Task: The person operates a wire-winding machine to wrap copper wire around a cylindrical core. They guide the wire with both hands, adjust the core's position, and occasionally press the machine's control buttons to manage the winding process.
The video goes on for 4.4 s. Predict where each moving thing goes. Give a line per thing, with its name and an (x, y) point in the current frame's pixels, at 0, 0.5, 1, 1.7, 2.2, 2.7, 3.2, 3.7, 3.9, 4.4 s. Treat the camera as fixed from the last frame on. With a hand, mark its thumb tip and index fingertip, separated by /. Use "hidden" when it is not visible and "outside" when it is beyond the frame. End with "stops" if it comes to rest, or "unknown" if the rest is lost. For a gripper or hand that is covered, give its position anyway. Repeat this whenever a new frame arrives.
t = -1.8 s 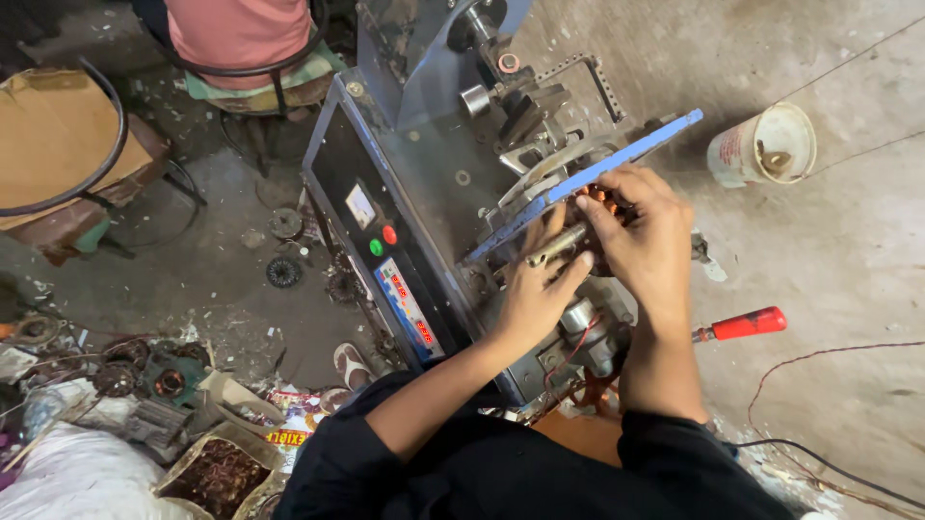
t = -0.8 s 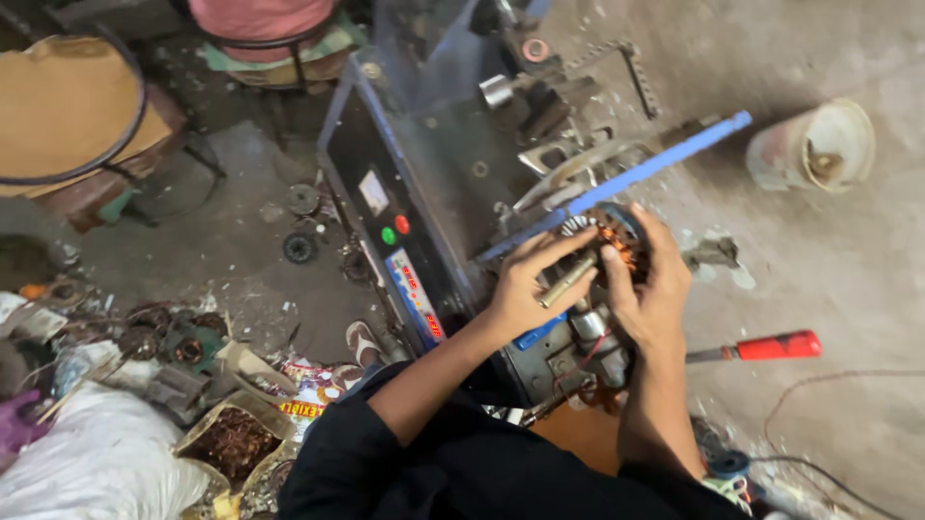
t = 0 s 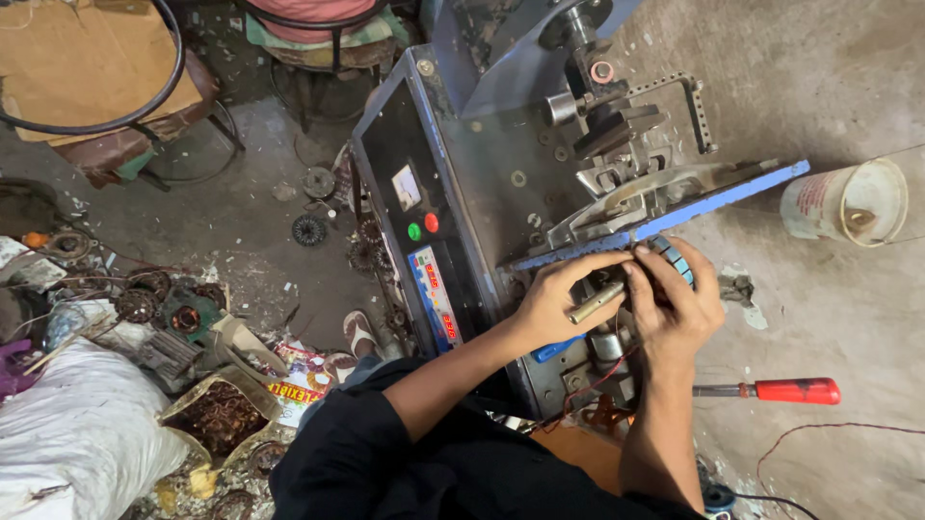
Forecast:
copper-wound stator core with metal shaft: (647, 272) (649, 272) (672, 314) (666, 280) (654, 279) (654, 271) (660, 274) (651, 271) (660, 267) (652, 270)
left hand: (620, 299)/(624, 252) (604, 303)/(601, 246) (641, 335)/(661, 254) (625, 242)/(649, 234) (617, 241)/(639, 232) (614, 241)/(628, 223) (617, 246)/(643, 230) (451, 292)/(458, 287) (407, 293)/(399, 266) (417, 308)/(416, 267)
right hand: (630, 262)/(648, 250) (639, 262)/(652, 252) (684, 311)/(704, 300) (676, 258)/(691, 241) (656, 247)/(672, 232) (656, 237)/(672, 226) (659, 243)/(672, 219) (659, 244)/(671, 231) (665, 240)/(678, 226) (663, 237)/(676, 220)

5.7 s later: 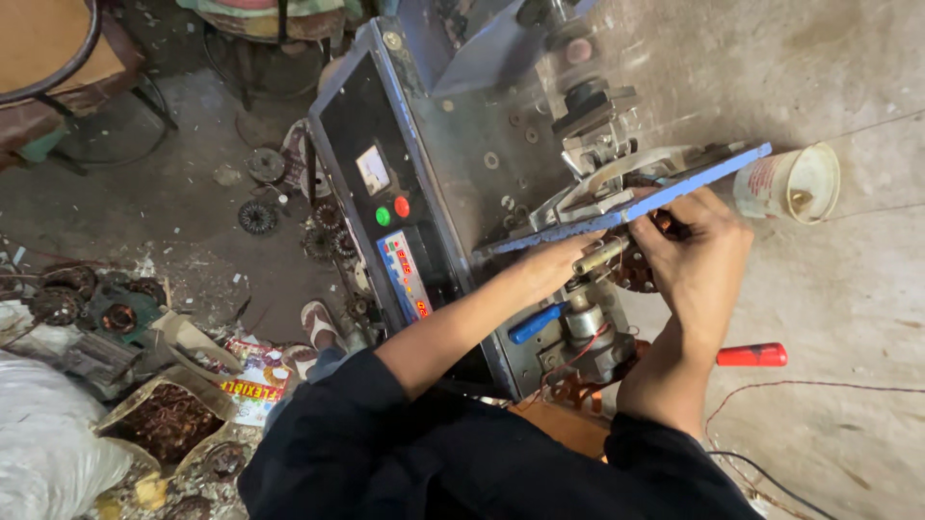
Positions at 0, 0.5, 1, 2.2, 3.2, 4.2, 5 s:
left hand: (593, 232)/(607, 221) (602, 222)/(614, 205) (595, 220)/(617, 205) (585, 232)/(602, 207) (599, 222)/(615, 196) (592, 234)/(616, 199) (573, 244)/(601, 202)

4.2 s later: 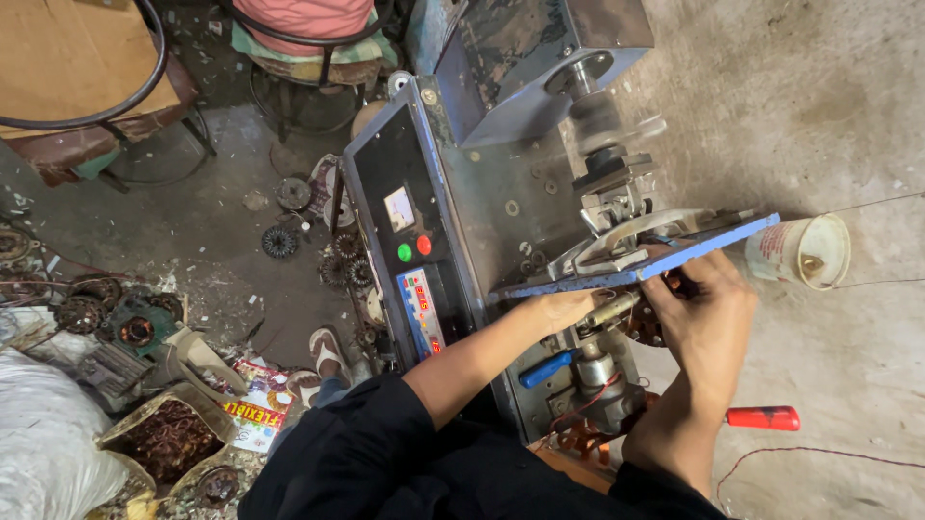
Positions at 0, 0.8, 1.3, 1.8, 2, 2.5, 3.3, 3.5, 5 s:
left hand: (602, 283)/(626, 252) (583, 291)/(612, 254) (597, 283)/(615, 253) (613, 276)/(625, 261) (611, 276)/(623, 258) (620, 279)/(632, 262) (611, 278)/(629, 261) (621, 281)/(634, 265) (624, 280)/(634, 259)

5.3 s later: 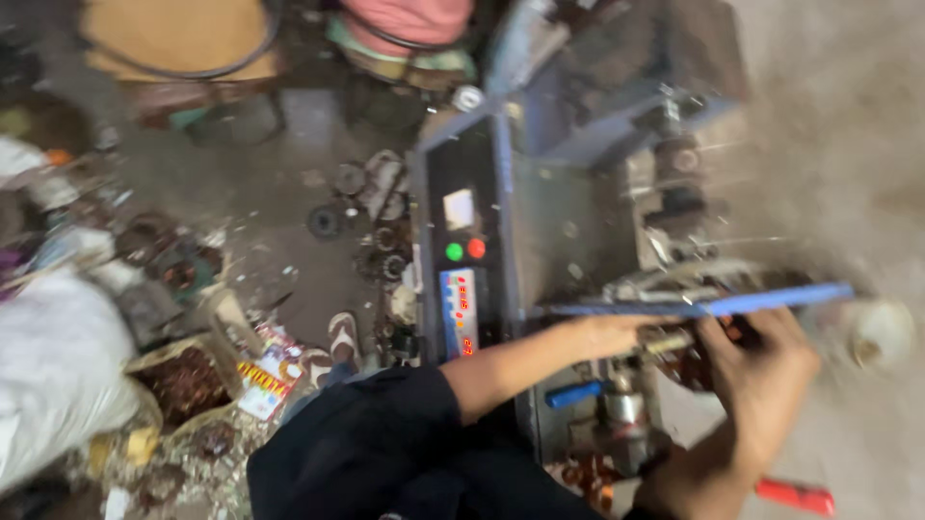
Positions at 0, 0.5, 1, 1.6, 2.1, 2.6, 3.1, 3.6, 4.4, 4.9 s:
copper-wound stator core with metal shaft: (694, 347) (689, 338) (691, 341) (690, 341) (686, 349) (694, 335) (713, 325) (708, 325) (699, 333) (694, 336)
perforated metal winding arm: hidden hidden hidden hidden hidden hidden (759, 168) (740, 172) (625, 179) (639, 170)
left hand: (670, 318)/(684, 305) (675, 314)/(687, 309) (676, 316)/(688, 313) (673, 318)/(684, 313) (649, 328)/(671, 317) (643, 333)/(662, 326) (568, 242)/(578, 241) (632, 164)/(632, 157) (618, 186)/(611, 130) (612, 219)/(586, 186)
right hand: (708, 315)/(727, 303) (700, 314)/(717, 301) (701, 318)/(721, 302) (699, 315)/(719, 301) (702, 319)/(719, 298) (710, 305)/(724, 277) stops

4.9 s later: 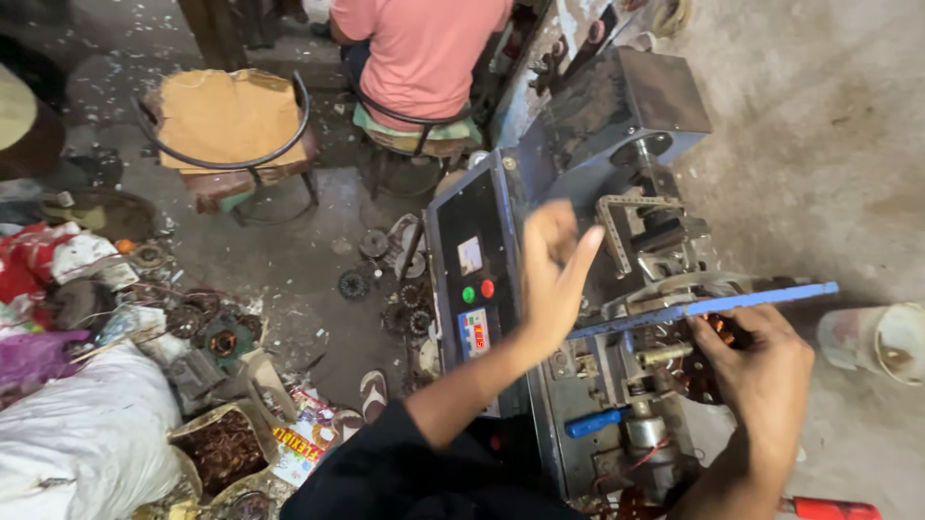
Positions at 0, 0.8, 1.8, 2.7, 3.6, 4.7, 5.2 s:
copper-wound stator core with metal shaft: (697, 355) (689, 357) (688, 360) (680, 395) (687, 383) (646, 363) (650, 341)
left hand: (599, 250)/(573, 222) (665, 372)/(661, 317) (674, 387)/(688, 344) (645, 387)/(659, 343) (648, 393)/(665, 359) (627, 378)/(632, 338) (636, 356)/(636, 312)
right hand: (698, 321)/(717, 300) (688, 323)/(706, 303) (695, 367)/(720, 378) (655, 396)/(745, 372) (672, 372)/(715, 357) outside outside

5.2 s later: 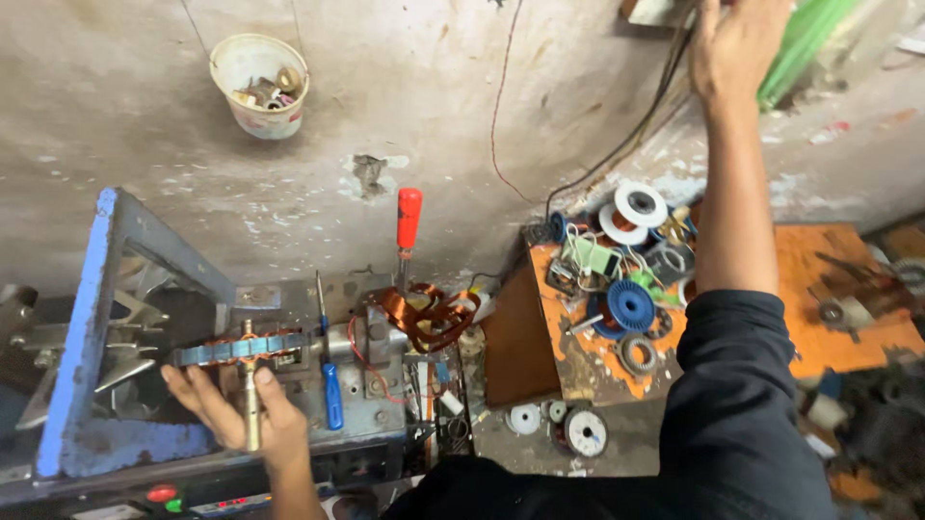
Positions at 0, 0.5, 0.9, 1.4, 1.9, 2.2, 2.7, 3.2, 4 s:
copper-wound stator core with metal shaft: (243, 351) (258, 364) (268, 389) (263, 383) (283, 348) (280, 370) (272, 370) (270, 365) (252, 421)
left hand: (262, 374)/(192, 370) (265, 383)/(172, 404) (286, 395)/(201, 409) (294, 393)/(215, 402) (250, 388)/(216, 356) (214, 389)/(219, 351) (205, 369)/(205, 339) (210, 365)/(206, 332) outside
right hand: (709, 4)/outside (516, 236)/(526, 202) (276, 421)/(233, 368) (259, 402)/(222, 413) (262, 368)/(234, 352) (244, 387)/(213, 373) (213, 407)/(189, 391) (209, 406)/(190, 389) (197, 420)/(172, 403)

